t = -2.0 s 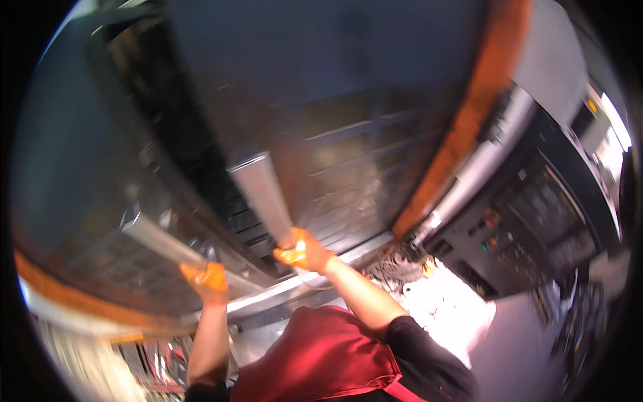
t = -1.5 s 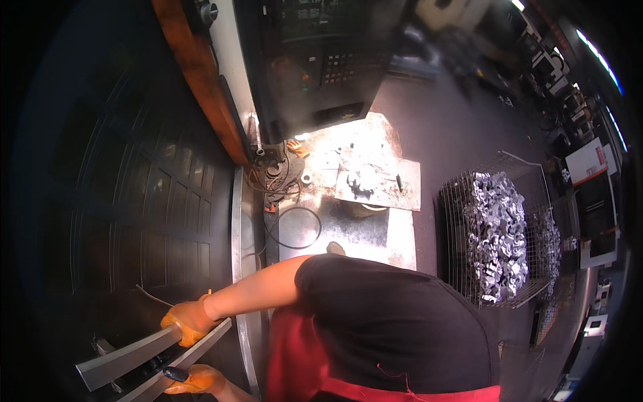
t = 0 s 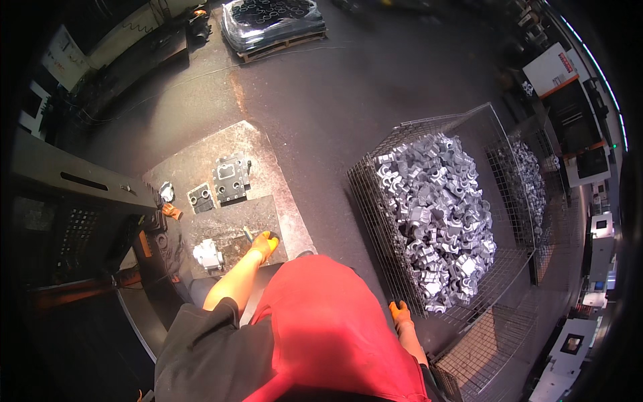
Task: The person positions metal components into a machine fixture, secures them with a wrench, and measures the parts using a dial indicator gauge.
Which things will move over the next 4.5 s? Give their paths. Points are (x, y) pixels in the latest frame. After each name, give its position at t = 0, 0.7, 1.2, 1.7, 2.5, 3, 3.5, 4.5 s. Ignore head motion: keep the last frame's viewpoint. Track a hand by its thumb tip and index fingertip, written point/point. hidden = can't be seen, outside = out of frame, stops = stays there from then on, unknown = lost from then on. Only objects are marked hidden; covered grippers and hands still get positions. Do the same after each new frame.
left hand: (274, 241)/(271, 240) (289, 188)/(283, 189) (260, 112)/(255, 116) (237, 137)/(236, 142) (126, 87)/(125, 89) (127, 78)/(129, 78) (102, 59)/(102, 63) unknown
right hand: (390, 300)/(397, 300) (394, 140)/(393, 133) (358, 113)/(363, 117) (279, 47)/(284, 50) (210, 30)/(218, 28) (143, 38)/(146, 38) (139, 24)/(144, 22) (101, 6)/(103, 5)

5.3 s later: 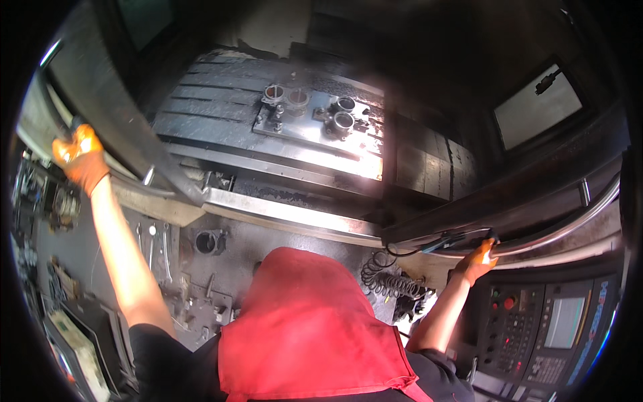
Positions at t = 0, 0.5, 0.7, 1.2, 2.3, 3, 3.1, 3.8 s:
dark sliding machine door with tubular handle: (111, 116) (98, 115) (98, 116) (149, 150) stops
dark sliding machine door with tubular handle: (522, 196) (533, 209) (522, 213) (491, 227) stops
left hand: (81, 117)/(75, 138) (67, 123)/(62, 143) (70, 123)/(65, 145) (228, 340)/(224, 342) (282, 120)/(278, 111) (283, 119)/(279, 109) (283, 119)/(279, 109) (264, 133)/(268, 118)
right hand: (491, 236)/(491, 233) (513, 241)/(509, 244) (495, 243)/(496, 254) (356, 254)/(359, 252) (338, 150)/(356, 137) (338, 152)/(347, 146) (338, 152)/(346, 146) (330, 148)/(342, 142)

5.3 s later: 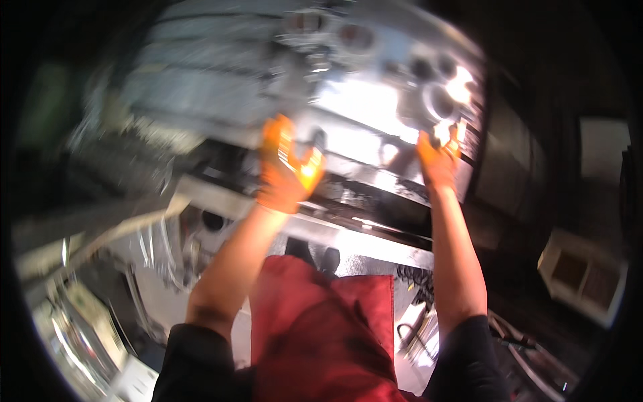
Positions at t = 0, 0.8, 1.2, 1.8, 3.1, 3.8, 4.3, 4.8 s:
dial bore gauge: hidden (145, 237) (149, 230) (136, 287) (533, 140) (499, 105) (498, 95) (497, 91)
left hand: (303, 140)/(296, 126) (191, 261)/(187, 263) (154, 229)/(155, 225) (155, 288)/(150, 284) (338, 47)/(335, 25) (341, 48)/(336, 29) stops
right hand: (421, 138)/(446, 128) (381, 264)/(391, 252) (326, 277)/(331, 268) (257, 278)/(264, 269) (496, 134)/(510, 119) (482, 97)/(485, 97) (473, 97)/(480, 94) (476, 95)/(480, 94)

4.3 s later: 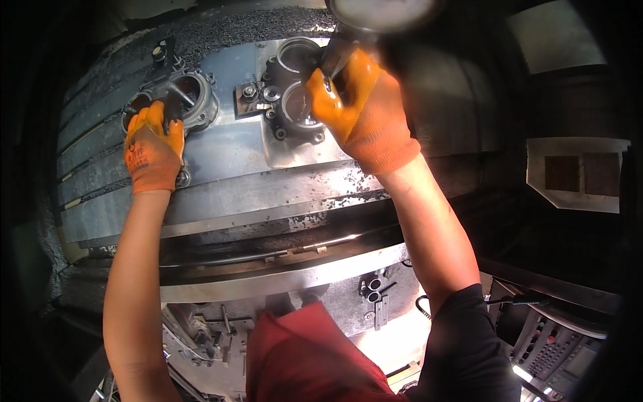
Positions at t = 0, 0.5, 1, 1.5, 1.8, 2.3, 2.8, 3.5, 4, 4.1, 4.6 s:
dial bore gauge: (342, 55) (336, 53) (342, 52) (355, 49) (362, 26) (440, 209) (227, 394) (172, 338) (167, 335) stops
left hand: (173, 118)/(161, 103) (174, 118)/(161, 104) (175, 118)/(162, 105) (177, 119)/(164, 106) (182, 118)/(168, 107) (206, 179)/(185, 158) (239, 389)/(230, 388) (182, 339)/(180, 337) (173, 335)/(170, 334) (163, 334)/(158, 333) (158, 341)/(151, 341)
right hand: (313, 81)/(327, 68) (314, 76)/(325, 68) (313, 81)/(328, 69) (322, 72)/(337, 64) (336, 49)/(338, 43) (408, 209)/(407, 196) (256, 370)/(253, 363) (268, 321)/(275, 310) (232, 334)/(240, 327) (237, 337)/(245, 329) (248, 329)/(256, 323)

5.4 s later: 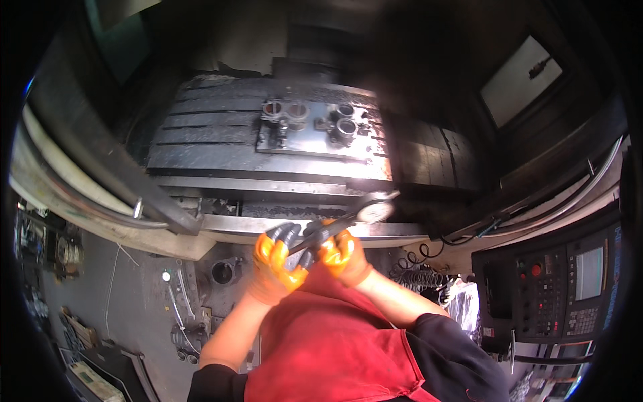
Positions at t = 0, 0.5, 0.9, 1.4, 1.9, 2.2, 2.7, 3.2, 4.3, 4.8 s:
dial bore gauge: (174, 304) hidden hidden hidden hidden hidden hidden hidden (282, 262) (174, 294)
dial bore gauge: (332, 228) (409, 116) (376, 101) (372, 101) (367, 98) (369, 102) (369, 101) (371, 100) hidden (206, 336)
left hand: (293, 249)/(291, 234) (285, 119)/(281, 106) (279, 119)/(273, 110) (281, 118)/(277, 108) (276, 121)/(273, 109) (274, 122)/(271, 109) (273, 122)/(270, 110) (276, 122)/(273, 110) (300, 283)/(290, 268) (212, 341)/(204, 341)
right hand: (320, 238)/(316, 235) (393, 120)/(396, 112) (366, 104)/(366, 103) (361, 105)/(361, 102) (355, 103)/(359, 99) (355, 106)/(359, 108) (355, 104)/(359, 102) (359, 104)/(362, 100) (328, 253)/(327, 248) (324, 244)/(326, 247)

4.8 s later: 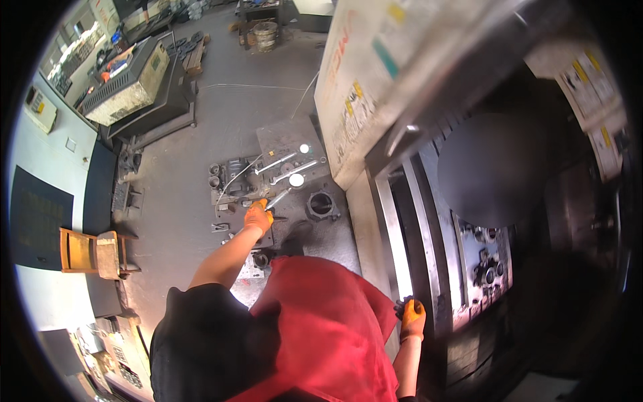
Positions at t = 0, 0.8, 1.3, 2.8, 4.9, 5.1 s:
dial bore gauge: (271, 203) (283, 149) (289, 151) stops
pneumatic impact wrench with coiled hose: hidden hidden hidden outside (361, 385) (364, 391)
left hand: (269, 211)/(265, 201) (282, 155)/(282, 150) (285, 166)/(283, 157) (363, 269)/(366, 265) (317, 249)/(314, 247) (305, 235)/(303, 233)
right hand: (410, 299)/(405, 300) (387, 283)/(387, 291) (378, 268)/(380, 281) outside (369, 378)/(365, 378) (370, 387)/(365, 385)

